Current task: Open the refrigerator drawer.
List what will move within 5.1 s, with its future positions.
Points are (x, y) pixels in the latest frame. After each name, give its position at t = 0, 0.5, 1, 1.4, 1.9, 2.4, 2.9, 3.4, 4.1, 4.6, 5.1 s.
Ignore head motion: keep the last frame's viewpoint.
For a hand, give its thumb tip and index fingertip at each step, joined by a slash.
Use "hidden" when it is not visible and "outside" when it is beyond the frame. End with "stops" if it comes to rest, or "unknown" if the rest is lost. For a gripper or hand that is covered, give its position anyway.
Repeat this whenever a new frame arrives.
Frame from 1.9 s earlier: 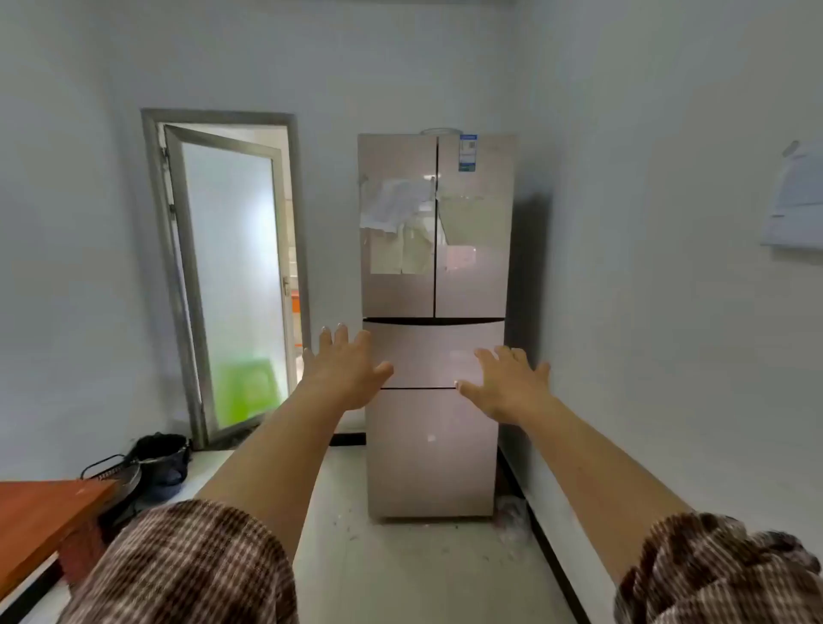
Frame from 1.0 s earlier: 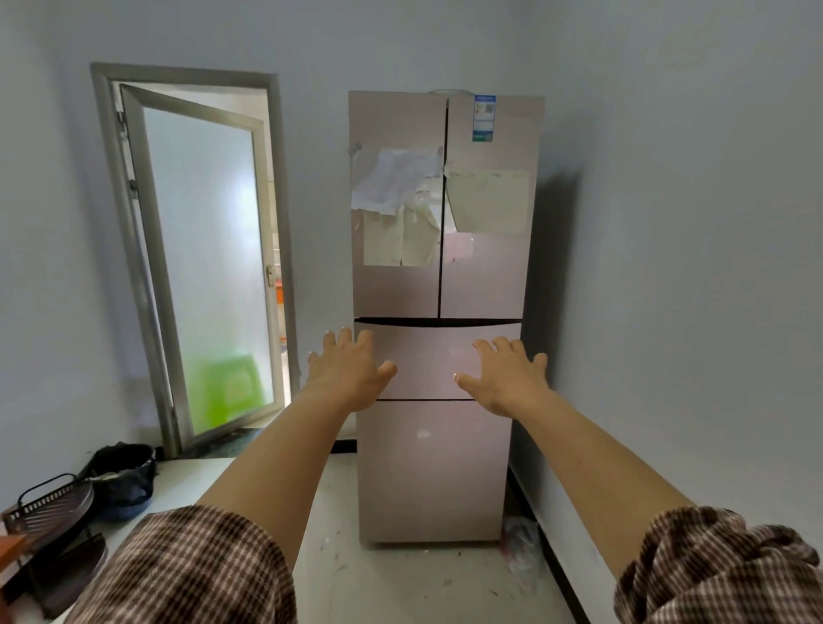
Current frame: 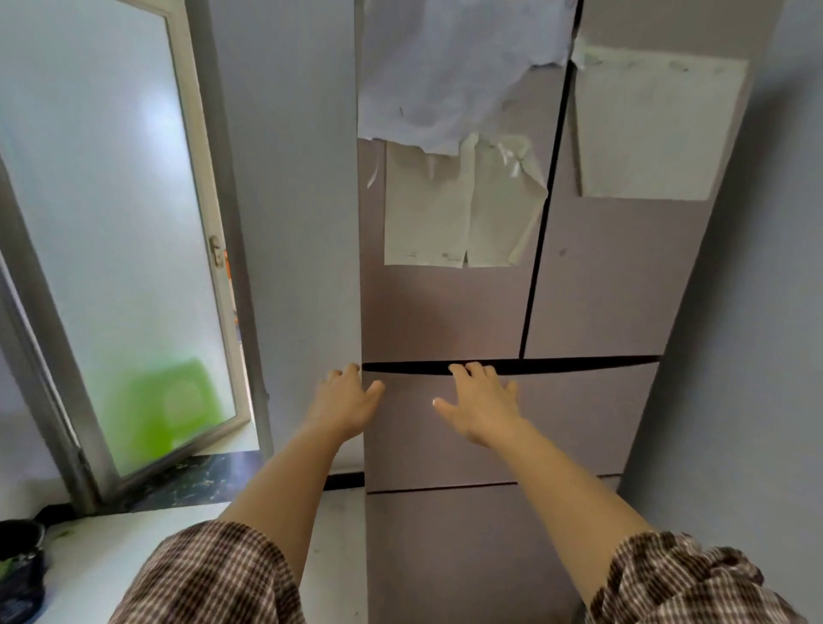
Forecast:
pink refrigerator compartment door: (504, 426) (497, 423) (504, 452) (543, 502) (675, 588) (752, 555) (772, 534) stops
clear plastic refrigerator drawer: hidden hidden hidden (474, 413) (474, 413) (474, 413) (474, 413) (474, 413) (479, 420) (485, 416) (512, 460)
left hand: (376, 380)/(354, 366) (372, 370)/(370, 363) (381, 381)/(369, 390) (492, 470)/(499, 439) (691, 556)/(650, 472) (800, 541)/(822, 491) outside (623, 455)/(616, 418) (456, 392)/(463, 390) (456, 392)/(462, 392) (468, 448)/(481, 459)
right hand: (435, 396)/(453, 364) (420, 398)/(431, 364) (443, 412)/(443, 385) (545, 428)/(556, 468) (707, 493)/(703, 487) outside outside (689, 430)/(689, 411) (500, 391)/(497, 400) (506, 394)/(503, 393) (541, 453)/(541, 454)

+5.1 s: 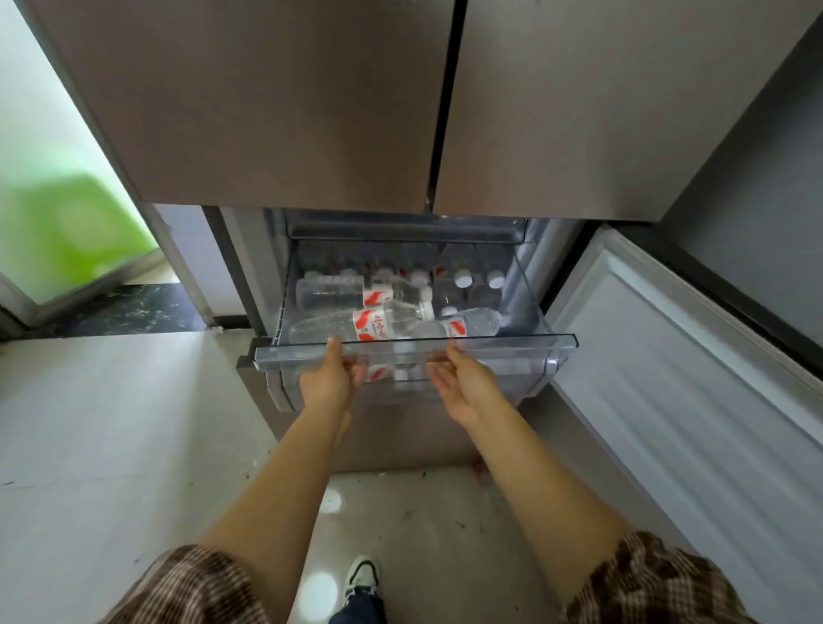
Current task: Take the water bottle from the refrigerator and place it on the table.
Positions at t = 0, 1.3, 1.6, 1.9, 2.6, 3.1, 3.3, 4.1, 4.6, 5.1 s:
water bottle with red label: (354, 325) (348, 336) (358, 328) (326, 321) outside hidden hidden hidden hidden hidden
water bottle with red label: (363, 293) (355, 306) (359, 290) (381, 280) outside hidden hidden hidden hidden hidden
left hand: (337, 340)/(352, 355) (418, 338)/(422, 310) (405, 323)/(424, 295) (344, 297)/(340, 262) outside unknown
right hand: (443, 348)/(439, 351) (425, 297)/(422, 304) (420, 264)/(422, 289) (392, 250)/(405, 259) outside unknown

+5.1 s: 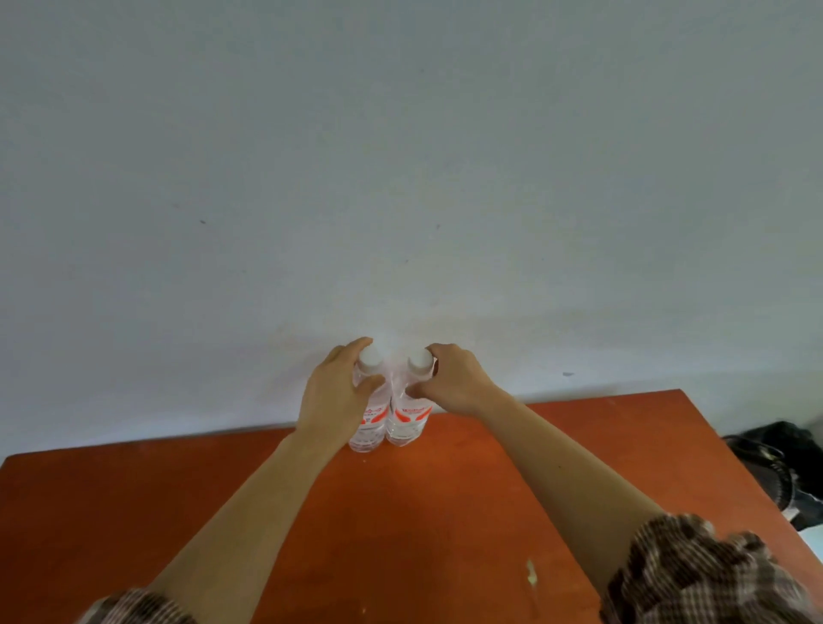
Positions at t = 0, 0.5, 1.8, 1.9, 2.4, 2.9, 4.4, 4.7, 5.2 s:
right hand: (408, 386)/(422, 371) (418, 389)/(432, 354) unknown

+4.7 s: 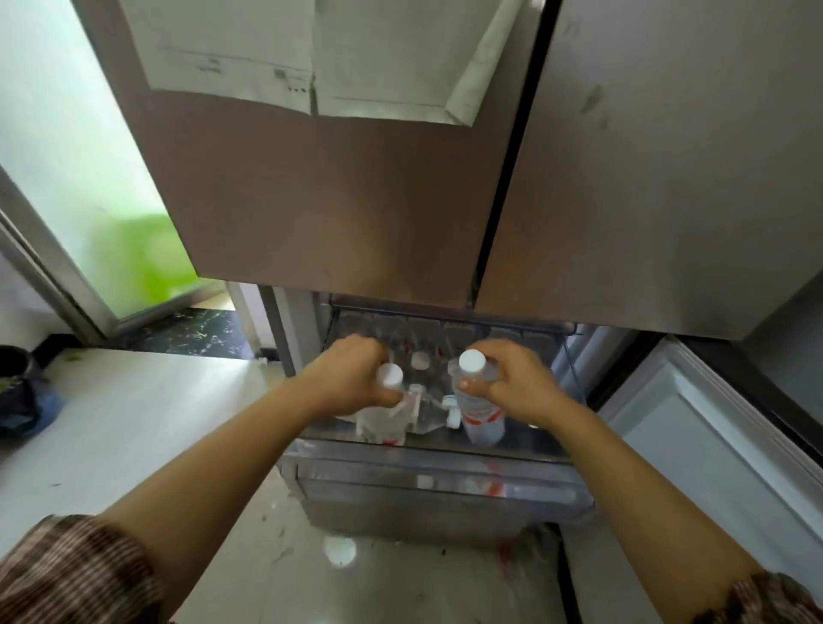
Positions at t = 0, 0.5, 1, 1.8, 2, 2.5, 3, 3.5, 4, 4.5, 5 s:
water bottle with red label: (383, 412) (223, 394) outside hidden hidden hidden hidden hidden hidden hidden hidden
water bottle with red label: (478, 399) (62, 588) hidden hidden hidden hidden hidden hidden hidden hidden hidden
left hand: (402, 396)/(382, 381) (148, 383)/(101, 367) unknown
right hand: (457, 382)/(460, 364) (184, 381)/(200, 341) outside unknown

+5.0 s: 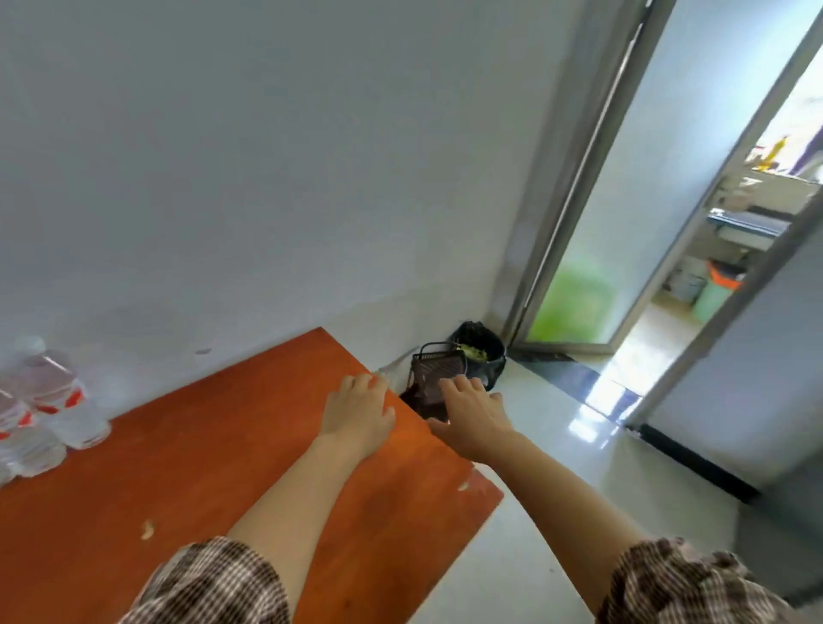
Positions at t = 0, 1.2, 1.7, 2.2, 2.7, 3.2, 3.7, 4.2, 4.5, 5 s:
left hand: (390, 401)/(384, 374) outside outside outside outside outside outside outside outside outside
right hand: (424, 413)/(439, 380) outside outside outside outside outside outside outside outside outside

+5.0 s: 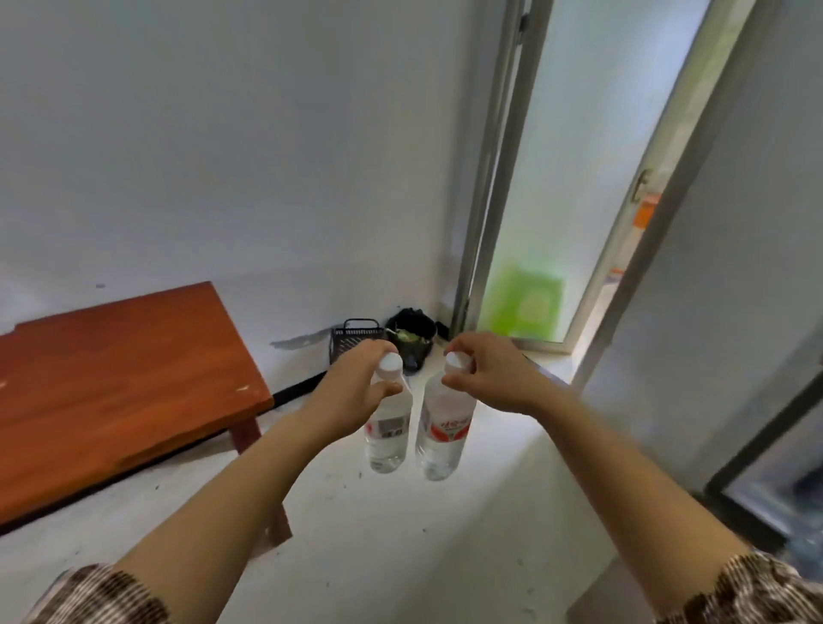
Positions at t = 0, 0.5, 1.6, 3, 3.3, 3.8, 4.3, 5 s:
water bottle with red label: (387, 418) (183, 338) outside hidden outside hidden hidden hidden
water bottle with red label: (445, 421) (240, 329) (32, 271) (20, 268) (20, 268) hidden hidden hidden
left hand: (402, 382)/(399, 354) (193, 312)/(190, 293) outside (3, 251)/(0, 232) (79, 262)/(86, 248) (260, 326)/(270, 308) (526, 455)/(540, 429) outside
right hand: (442, 375)/(444, 357) (221, 297)/(225, 284) (16, 246)/(22, 238) (29, 252)/(43, 234) (100, 264)/(119, 246) (283, 347)/(314, 325) (562, 498)/(618, 481) outside

